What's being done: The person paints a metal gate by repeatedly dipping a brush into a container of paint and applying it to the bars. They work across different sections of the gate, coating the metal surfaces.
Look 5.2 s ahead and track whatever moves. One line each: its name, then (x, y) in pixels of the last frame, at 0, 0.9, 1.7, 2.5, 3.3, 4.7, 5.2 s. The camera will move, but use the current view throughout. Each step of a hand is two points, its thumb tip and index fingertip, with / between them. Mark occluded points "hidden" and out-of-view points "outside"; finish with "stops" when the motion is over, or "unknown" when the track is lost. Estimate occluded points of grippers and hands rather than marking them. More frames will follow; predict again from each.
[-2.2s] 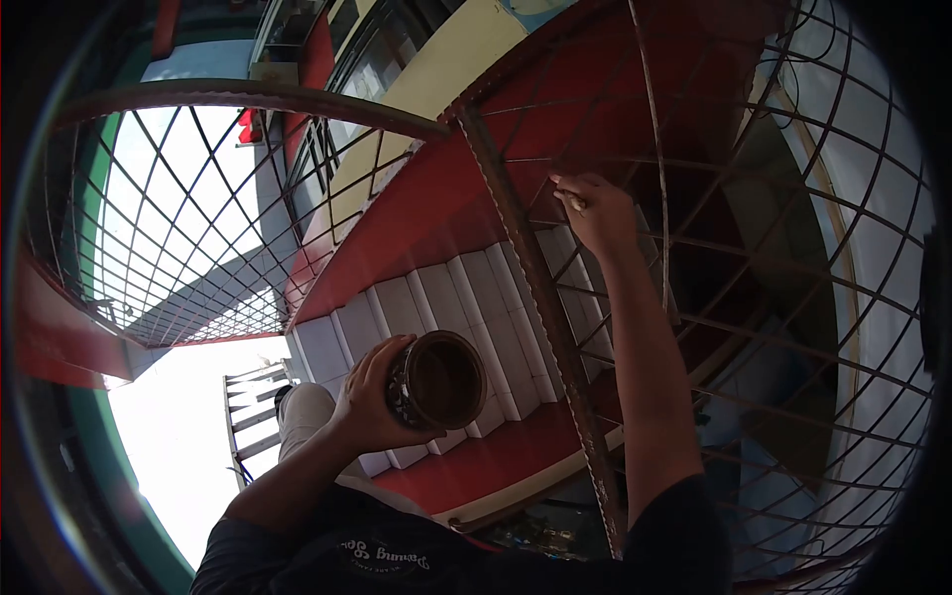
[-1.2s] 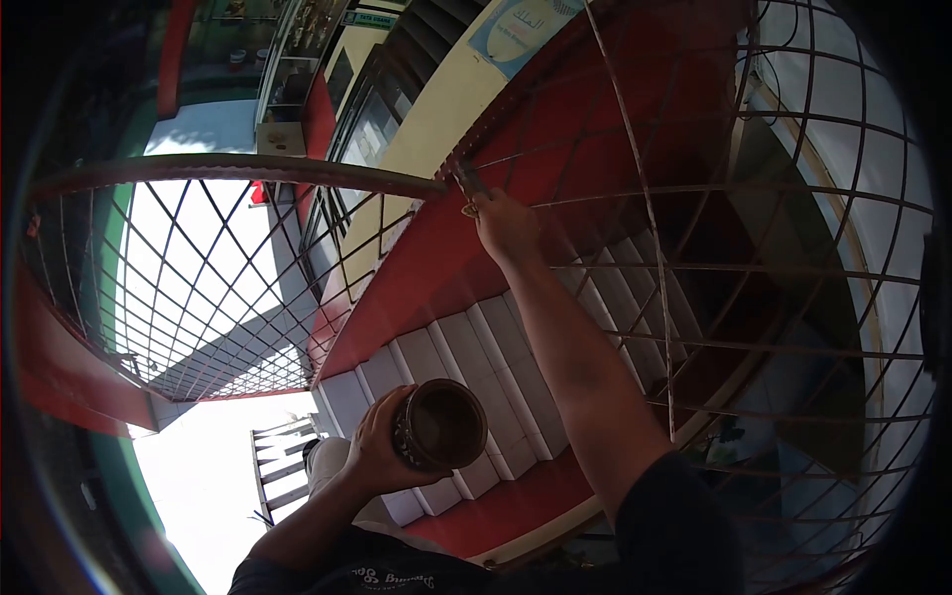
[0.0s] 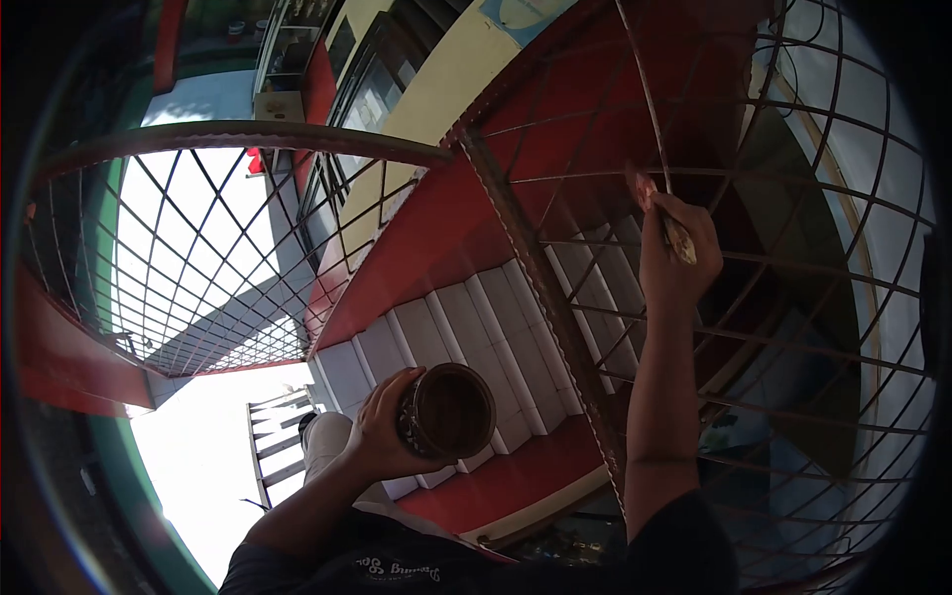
round container of brown paint: (446, 411) (466, 424) hidden (473, 434) (485, 481) (541, 503) (554, 509)
flat paintbrush with wooden handle: (656, 210) (664, 205) (649, 211) (664, 200) (554, 543) (610, 564) (659, 563)
left hand: (450, 456)/(416, 371) (467, 470)/(437, 383) unknown
right hand: (651, 202)/(658, 191) (650, 217)/(650, 212) (636, 213)/(639, 210) (652, 203)/(654, 201) (550, 544)/(558, 541) outside/(610, 588) (652, 577)/(667, 569)

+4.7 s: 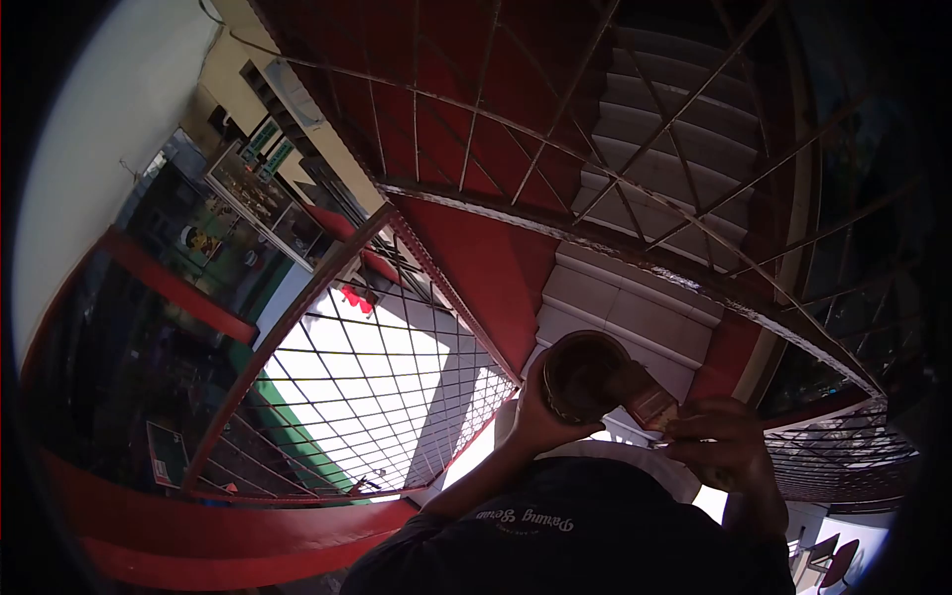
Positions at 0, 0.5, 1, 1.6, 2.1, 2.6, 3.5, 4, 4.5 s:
round container of brown paint: (585, 378) (591, 377) (618, 401) (619, 404) (612, 401) (607, 400) (596, 402) (593, 398) (605, 399)
flat paintbrush with wooden handle: (662, 415) (728, 387) (648, 371) (646, 384) (671, 409) (688, 410) (679, 365) (716, 346) (699, 387)
left hand: (597, 427)/(553, 347) (606, 430)/(555, 346) (626, 442)/(581, 365) (626, 445)/(583, 366) (617, 441)/(579, 365) (615, 437)/(575, 364) (610, 430)/(566, 369) (608, 429)/(560, 366) (614, 442)/(570, 365)
right hand: (675, 464)/(670, 448) (733, 411)/(741, 394) (628, 376)/(638, 365) (628, 389)/(637, 375) (674, 425)/(674, 410) (697, 429)/(699, 411) (674, 346)/(690, 329) (734, 314)/(736, 313) (728, 359)/(715, 373)

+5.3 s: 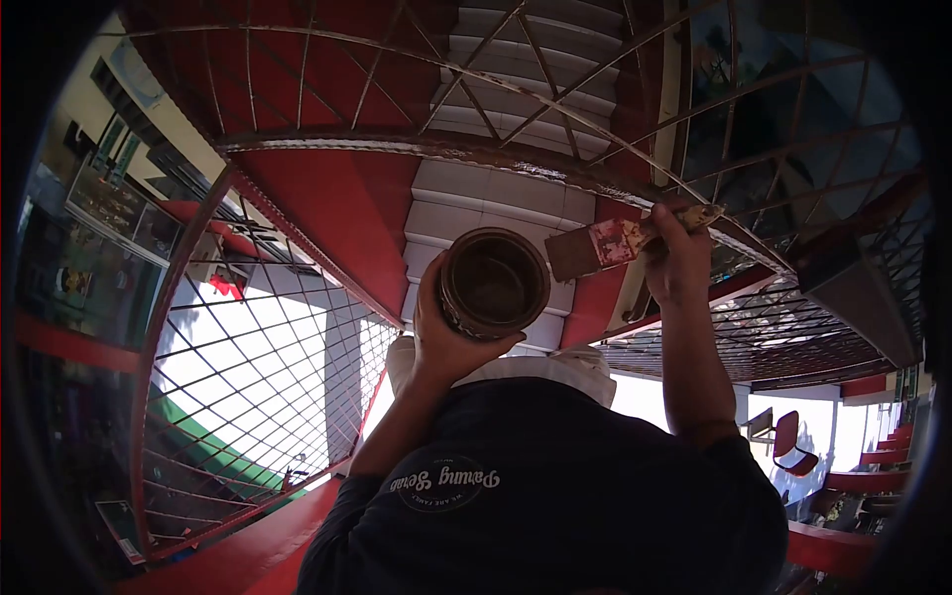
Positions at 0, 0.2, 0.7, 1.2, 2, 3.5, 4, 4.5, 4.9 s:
round container of brown paint: (492, 284) (473, 280) (477, 303) (459, 296) (390, 285) (367, 274) (369, 274) (367, 276) (354, 278)
flat paintbrush with wooden handle: (632, 238) (619, 248) (625, 256) (601, 215) hidden hidden hidden hidden hidden
left hand: (516, 336)/(442, 254) (507, 339)/(437, 259) (507, 353)/(446, 272) (492, 342)/(415, 274) (430, 331)/(344, 274) (401, 315)/(323, 265) (403, 314)/(325, 264) (405, 317)/(319, 270) (394, 315)/(312, 269)
right hand: (657, 204)/(658, 201) (646, 228)/(633, 236) (654, 253)/(643, 256) (637, 221)/(623, 211) unknown

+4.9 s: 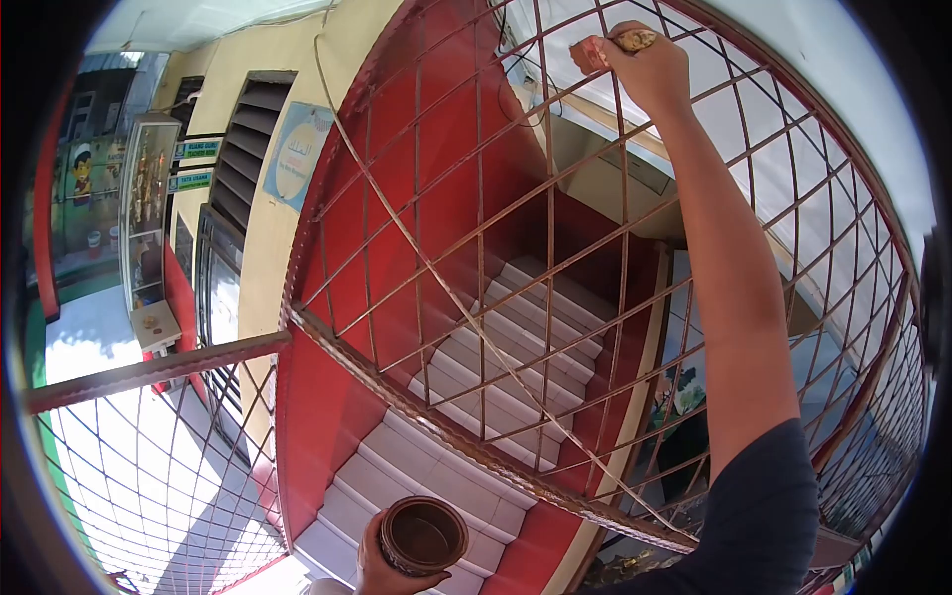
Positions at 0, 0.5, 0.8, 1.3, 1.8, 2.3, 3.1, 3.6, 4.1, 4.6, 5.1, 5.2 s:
round container of brown paint: (422, 537) (423, 538) (426, 542) (427, 539) (451, 537) (444, 534) (447, 537) (439, 534) (451, 544) (455, 562) (498, 560) (505, 559)
flat paintbrush with wooden handle: (610, 49) (597, 77) (637, 53) (660, 91) (653, 59) (660, 75) (639, 68) (660, 70) (696, 92) (739, 479) (589, 563) (569, 556)
left hand: (447, 576)/(382, 511) (448, 580)/(382, 513) (451, 582)/(384, 516) (451, 578)/(388, 513) (469, 579)/(410, 512) (463, 573)/(401, 508) (465, 572)/(408, 509) (459, 570)/(401, 507) (472, 581)/(417, 518) (477, 594)/(427, 528) (506, 587)/(452, 524) (510, 589)/(454, 526)
right hand: (603, 41)/(612, 42) (588, 76)/(594, 75) (620, 53)/(626, 53) (654, 83)/(663, 84) (646, 63)/(653, 56) (656, 69)/(662, 65) (627, 64)/(636, 63) (644, 77)/(653, 72) (693, 93)/(701, 87) (732, 498)/(749, 493) (588, 575)/(593, 568) (571, 563)/(576, 559)

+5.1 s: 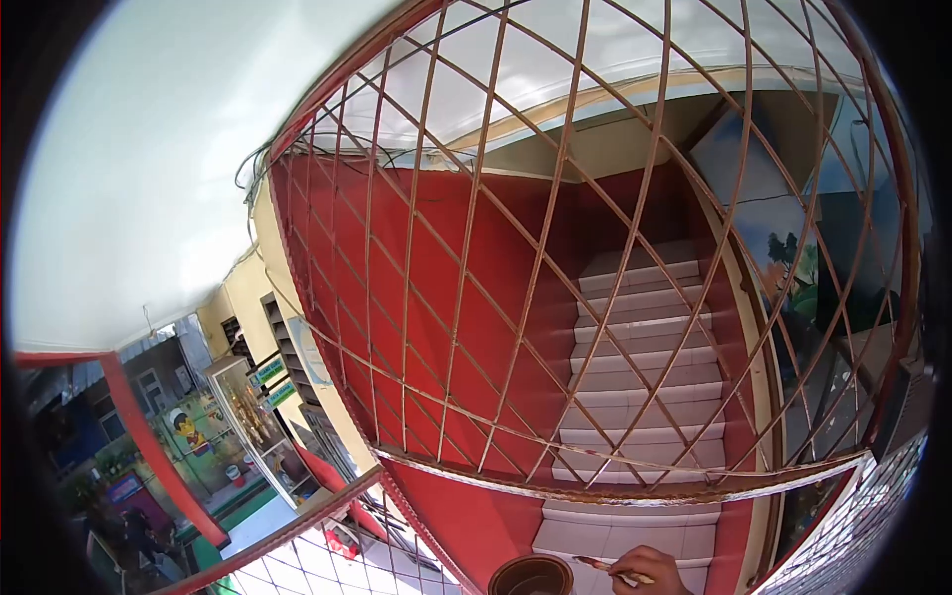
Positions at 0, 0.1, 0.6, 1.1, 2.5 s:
round container of brown paint: (531, 579) (538, 577) (549, 584) (553, 590) (529, 577)
flat paintbrush with wooden handle: (610, 568) (597, 563) (587, 565) (597, 556) (592, 565)
left hand: outside/(487, 556) outside/(489, 557) outside/(498, 563) outside/(509, 574) outside/(511, 566)
right hand: (616, 580)/(613, 572) (603, 569)/(605, 564) (584, 563)/(585, 562) (582, 559)/(588, 556) (586, 576)/(587, 564)

